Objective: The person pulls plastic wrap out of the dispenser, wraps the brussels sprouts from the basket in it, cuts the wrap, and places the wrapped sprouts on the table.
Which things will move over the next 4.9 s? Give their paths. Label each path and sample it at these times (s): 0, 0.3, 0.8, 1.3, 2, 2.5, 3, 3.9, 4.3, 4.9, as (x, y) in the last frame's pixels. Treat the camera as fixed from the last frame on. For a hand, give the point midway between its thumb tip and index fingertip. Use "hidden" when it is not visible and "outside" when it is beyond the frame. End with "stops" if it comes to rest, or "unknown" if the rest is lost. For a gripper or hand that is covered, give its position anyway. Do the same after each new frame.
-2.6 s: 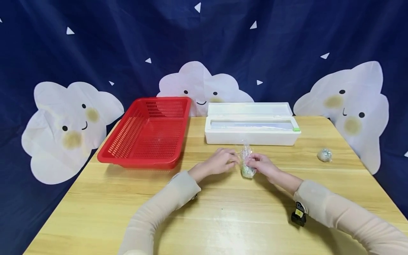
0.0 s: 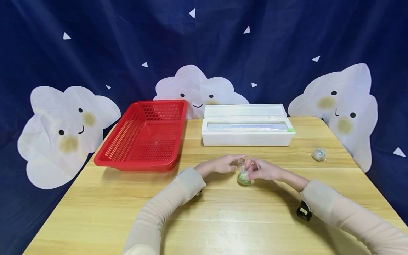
plastic-wrapped brussels sprout: (244, 177) (243, 176) (244, 173) (242, 169) (242, 173) (242, 172) (244, 168) (244, 169) (243, 168) (243, 166)
left hand: (242, 163) (242, 162) (242, 175) (239, 170) (237, 175) (238, 170) (242, 167) (240, 171) stops

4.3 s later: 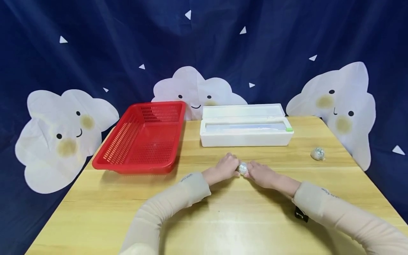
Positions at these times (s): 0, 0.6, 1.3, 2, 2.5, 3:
plastic-wrapped brussels sprout: (242, 169) (241, 166) (241, 170) (246, 168) (277, 168) (311, 167)
left hand: (240, 172) (239, 172) (238, 169) (234, 169) (228, 167) (222, 166)
right hand: (245, 172) (243, 169) (241, 169) (245, 171) (277, 171) (312, 172)

